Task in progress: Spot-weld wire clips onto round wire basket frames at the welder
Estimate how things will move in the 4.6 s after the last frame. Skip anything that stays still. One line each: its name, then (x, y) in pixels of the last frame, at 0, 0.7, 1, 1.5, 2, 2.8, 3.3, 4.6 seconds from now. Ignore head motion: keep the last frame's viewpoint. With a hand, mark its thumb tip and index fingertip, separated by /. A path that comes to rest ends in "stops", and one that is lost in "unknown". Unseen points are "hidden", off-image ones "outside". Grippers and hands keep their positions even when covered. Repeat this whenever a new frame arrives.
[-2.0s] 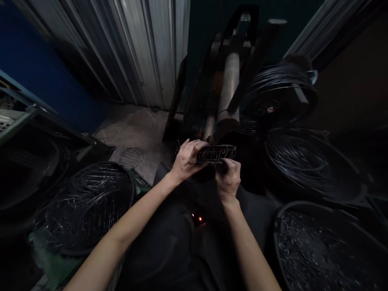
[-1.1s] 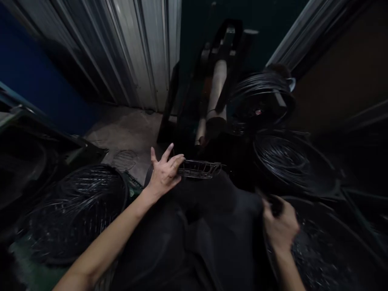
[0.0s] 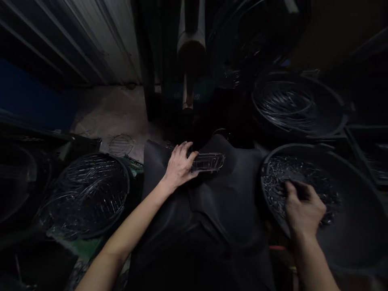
round wire basket frame: (200, 162) (194, 150) (189, 143) (187, 140) (181, 130) (181, 118) (182, 116) (161, 177)
small wire clip: (287, 183) (199, 152) (199, 152) (192, 135) (188, 130) (189, 118) (188, 117) hidden
left hand: (196, 170)/(198, 153) (192, 158)/(191, 140) (187, 151)/(187, 132) (186, 149)/(187, 130) (182, 138)/(182, 121) (182, 127)/(182, 108) (183, 124)/(181, 105) (144, 201)/(145, 202)
right hand: (282, 182)/(281, 181) (202, 155)/(201, 150) (199, 154)/(202, 156) (192, 141)/(194, 143) (189, 136)/(190, 136) (189, 125)/(190, 124) (190, 123)/(190, 122) (219, 151)/(218, 146)

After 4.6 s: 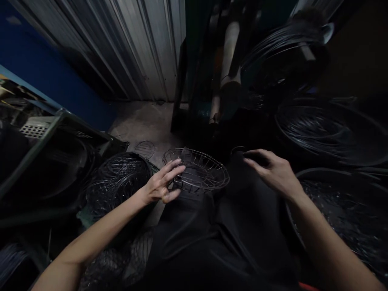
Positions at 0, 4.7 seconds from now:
round wire basket frame: (196, 170) (238, 144)
left hand: (178, 188)/(186, 183) (181, 128)/(187, 129)
right hand: (244, 159)/(243, 155) (279, 127)/(272, 123)

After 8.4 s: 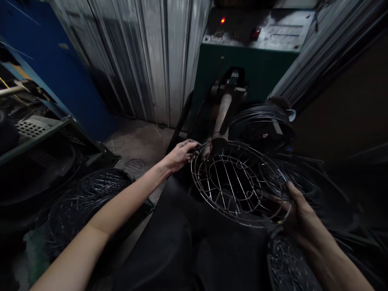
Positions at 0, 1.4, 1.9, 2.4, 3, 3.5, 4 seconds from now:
round wire basket frame: (239, 183) (220, 191) (228, 201) (230, 198) (174, 176) (187, 150) (196, 149)
left hand: (197, 143)/(199, 147) (204, 138)/(200, 143) (203, 143)/(201, 150) (199, 150)/(198, 156) (153, 137)/(145, 141) (184, 99)/(179, 104) (192, 109)/(184, 108)

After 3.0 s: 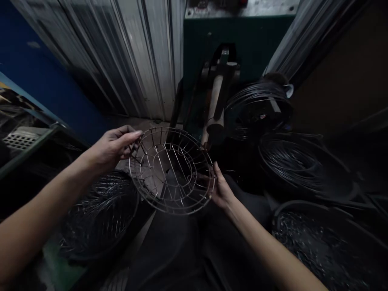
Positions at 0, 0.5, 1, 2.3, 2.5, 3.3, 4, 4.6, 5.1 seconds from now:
round wire basket frame: (172, 171) (182, 142) (191, 141) (182, 157) (181, 159) (185, 151) (195, 139) (187, 148) (184, 149)
left hand: (142, 133)/(136, 139) (169, 86)/(165, 93) (178, 97)/(170, 97) (137, 157)/(136, 154) (137, 158)/(135, 154) (161, 140)/(151, 135) (184, 100)/(170, 104) (153, 149)/(148, 146) (147, 149)/(142, 145)
right hand: (213, 163)/(201, 163) (215, 150)/(199, 153) (227, 143)/(213, 149) (219, 155)/(219, 156) (217, 155)/(218, 155) (210, 160)/(213, 160) (215, 154)/(217, 154) (220, 149)/(222, 149) (217, 149)/(220, 150)

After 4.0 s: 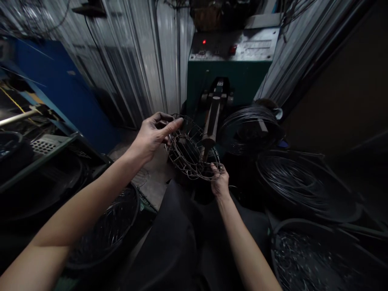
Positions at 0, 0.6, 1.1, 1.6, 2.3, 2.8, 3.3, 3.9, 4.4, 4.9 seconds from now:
round wire basket frame: (193, 149) (186, 157) (183, 157) (183, 158) (182, 156) (166, 154) (155, 205) (187, 213) (193, 211) (197, 238)
left hand: (182, 119)/(173, 121) (157, 154)/(153, 152) (152, 154)/(149, 152) (152, 152)/(149, 152) (152, 151)/(149, 150) (152, 161)/(152, 159) (131, 176)/(147, 158) (183, 211)/(190, 209) (190, 216)/(190, 217) (188, 232)/(189, 234)
right hand: (211, 164)/(213, 165) (215, 159)/(217, 160) (213, 160)/(216, 161) (213, 160)/(215, 161) (241, 162)/(243, 161) (157, 177)/(162, 170) (163, 171)/(173, 177) (189, 194)/(198, 202) (192, 200)/(197, 209) (191, 215)/(195, 227)

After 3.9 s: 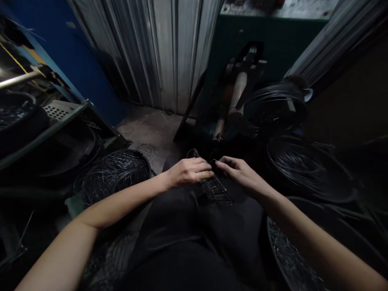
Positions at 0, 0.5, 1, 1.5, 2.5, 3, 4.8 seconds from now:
round wire basket frame: (210, 178) (213, 178) (216, 198) (208, 200) (202, 202) (203, 204) hidden
left hand: (207, 175)/(212, 175) (211, 181)/(210, 182) (210, 193)/(210, 195) (208, 209)/(208, 210) (200, 225)/(206, 226) (196, 223)/(202, 222) (183, 186)/(183, 182)
right hand: (214, 162)/(219, 171) (213, 168)/(216, 177) (212, 181)/(213, 190) (210, 192)/(209, 200) (205, 201)/(204, 210) (206, 198)/(207, 207) unknown

